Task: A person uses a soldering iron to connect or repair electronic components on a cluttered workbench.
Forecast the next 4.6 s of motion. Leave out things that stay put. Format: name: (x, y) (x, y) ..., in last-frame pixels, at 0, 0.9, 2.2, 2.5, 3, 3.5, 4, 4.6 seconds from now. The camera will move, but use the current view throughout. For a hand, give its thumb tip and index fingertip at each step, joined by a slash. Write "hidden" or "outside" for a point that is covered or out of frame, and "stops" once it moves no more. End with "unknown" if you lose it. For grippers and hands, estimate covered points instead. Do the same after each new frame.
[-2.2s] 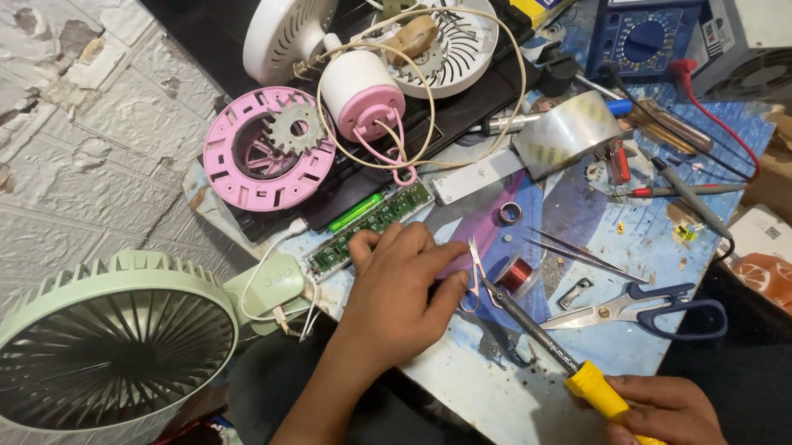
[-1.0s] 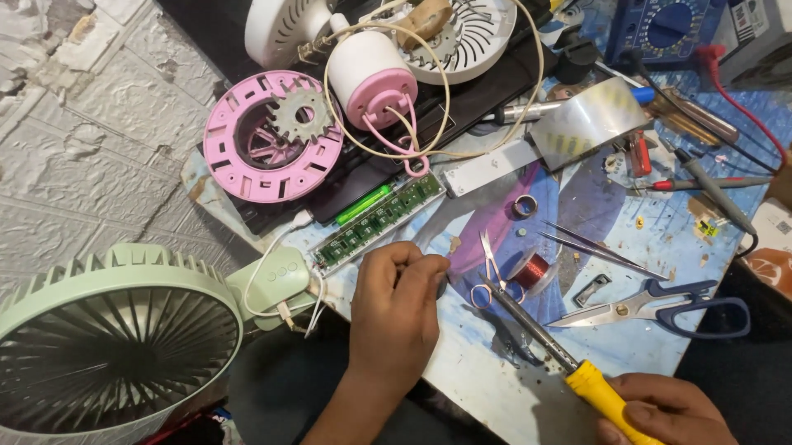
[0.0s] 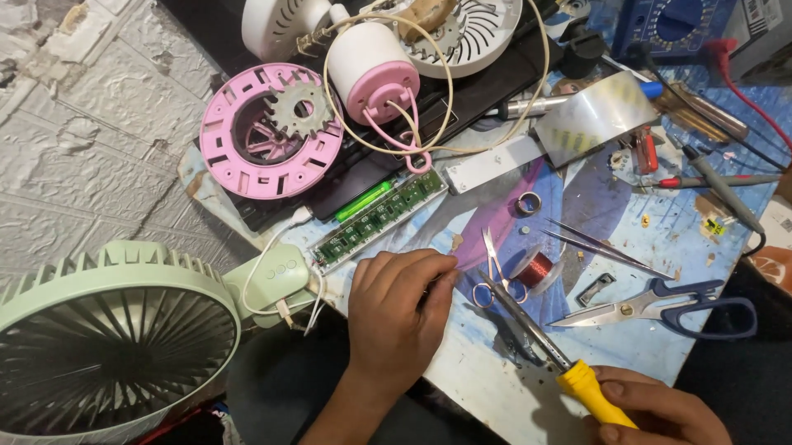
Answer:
yellow-handled soldering iron: (568, 368) (565, 365) (565, 365) (564, 365) (568, 366) (568, 366) (561, 366) (588, 365)
left hand: (453, 273)/(451, 265) (458, 274)/(460, 262) (459, 274)/(460, 260) (458, 275)/(460, 261) (439, 273)/(451, 259) (426, 288)/(443, 262) (425, 284)/(450, 268) (451, 275)/(450, 276)
right hand: (605, 444)/(601, 385) (610, 444)/(600, 385) (609, 444)/(601, 385) outside/(602, 386) (611, 442)/(604, 385) (611, 443)/(608, 385) (606, 442)/(599, 385) (640, 421)/(619, 381)

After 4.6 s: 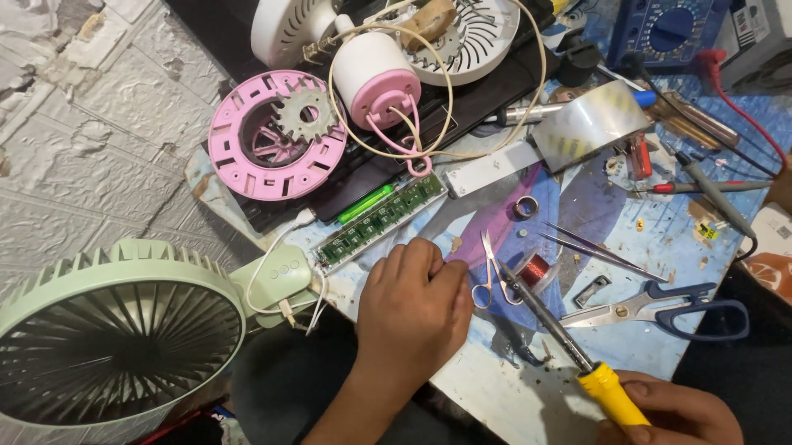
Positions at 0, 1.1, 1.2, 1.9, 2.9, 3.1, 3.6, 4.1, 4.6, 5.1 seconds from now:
yellow-handled soldering iron: (588, 368) (580, 370) (580, 370) (580, 377) (586, 371) (585, 371) (581, 368) (582, 369) (583, 371) (639, 342)
left hand: (453, 277)/(452, 277) (467, 265)/(466, 256) (465, 264)/(465, 256) (465, 268)/(466, 255) (462, 272)/(462, 264) (464, 273)/(464, 261) (459, 276)/(465, 257) (414, 278)/(447, 240) (452, 276)/(451, 247) (453, 291)/(458, 256)
right hand: (639, 424)/(619, 384) (625, 444)/(618, 393) outside/(618, 393) outside/(617, 396) (632, 444)/(627, 393) (632, 444)/(626, 392) (626, 444)/(622, 393) outside/(622, 393) (626, 437)/(617, 387) (662, 413)/(665, 411)

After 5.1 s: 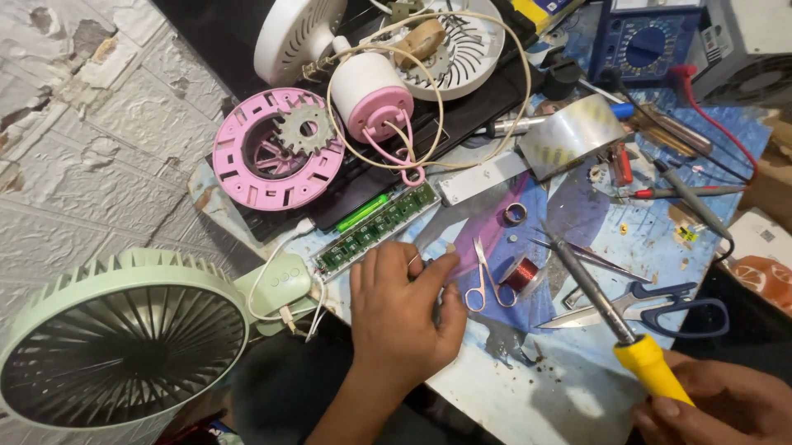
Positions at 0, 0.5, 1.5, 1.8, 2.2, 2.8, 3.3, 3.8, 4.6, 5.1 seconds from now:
yellow-handled soldering iron: (629, 340) (587, 358) (549, 391) stops
thin solder wire: (413, 260) (388, 272) (380, 271) (381, 269) hidden hidden hidden hidden hidden hidden
left hand: (449, 292)/(454, 259) (420, 277)/(430, 261) (414, 272)/(421, 258) (415, 271)/(424, 256) (451, 270)/(458, 254) (462, 276)/(452, 272) (460, 271)/(455, 272) (460, 270)/(453, 272) (456, 274)/(450, 274) (459, 278)/(453, 273)
right hand: (656, 411)/(658, 409) (590, 440)/(588, 392) outside/(583, 409) outside/(598, 412) (600, 350)/(578, 321) (483, 281)/(471, 256) (479, 275)/(470, 261) (478, 276)/(469, 262) (475, 272)/(471, 257) (474, 268)/(473, 243)

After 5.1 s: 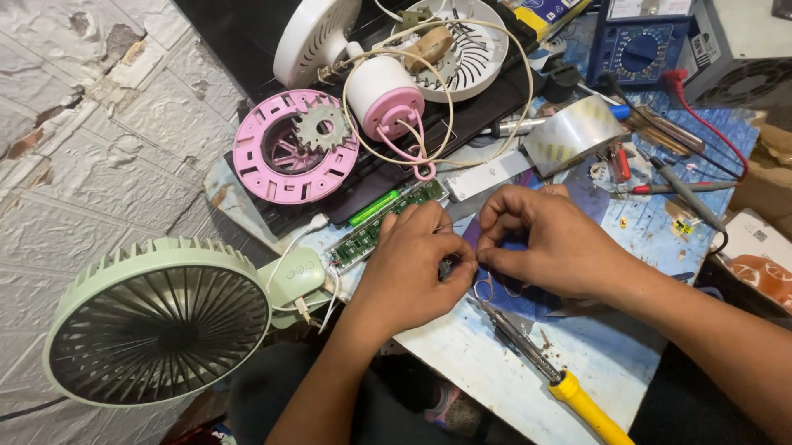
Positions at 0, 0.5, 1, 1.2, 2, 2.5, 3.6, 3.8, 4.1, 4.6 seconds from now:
right hand: (481, 262)/(480, 238) (483, 262)/(485, 245) (485, 264)/(487, 256) stops

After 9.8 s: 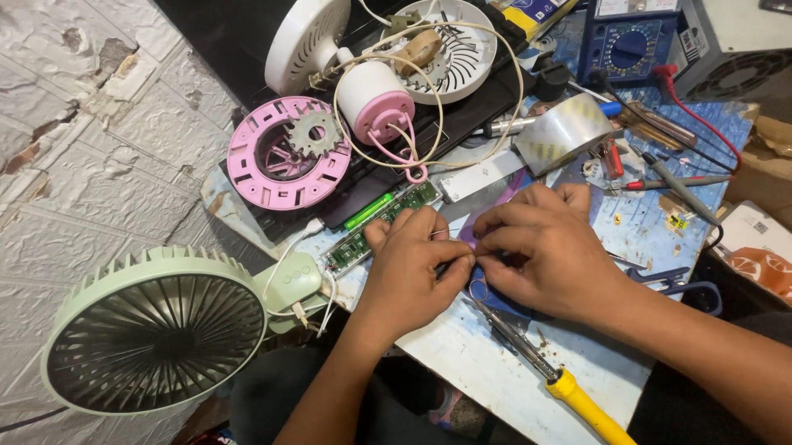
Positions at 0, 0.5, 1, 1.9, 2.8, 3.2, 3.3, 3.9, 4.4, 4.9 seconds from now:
yellow-handled soldering iron: (553, 377) (553, 377) (553, 377) (553, 377) (556, 376) (574, 354) (583, 349) (592, 350) (574, 322) (506, 323)
large blue-handled scissors: (679, 284) (679, 284) (679, 284) (679, 284) (679, 284) (679, 284) (679, 284) (679, 284) (679, 284) (624, 289)
thin solder wire: hidden hidden hidden hidden hidden hidden hidden (438, 251) (505, 328) (508, 352)
left hand: (466, 265)/(469, 259) (466, 265)/(469, 259) (467, 264)/(470, 258) (446, 252)/(465, 249) (399, 264)/(421, 243) (408, 247)/(412, 233) (412, 249)/(416, 236) (422, 254)/(423, 253) (539, 350)/(511, 323) (528, 356)/(497, 366)
right hand: (480, 260)/(485, 258) (484, 264)/(488, 256) (482, 250)/(492, 259) (528, 234)/(521, 226) (568, 415)/(575, 383) (593, 385)/(579, 366) (602, 377)/(576, 365) (609, 372)/(574, 365) (575, 368)/(563, 336) (600, 303)/(597, 287)

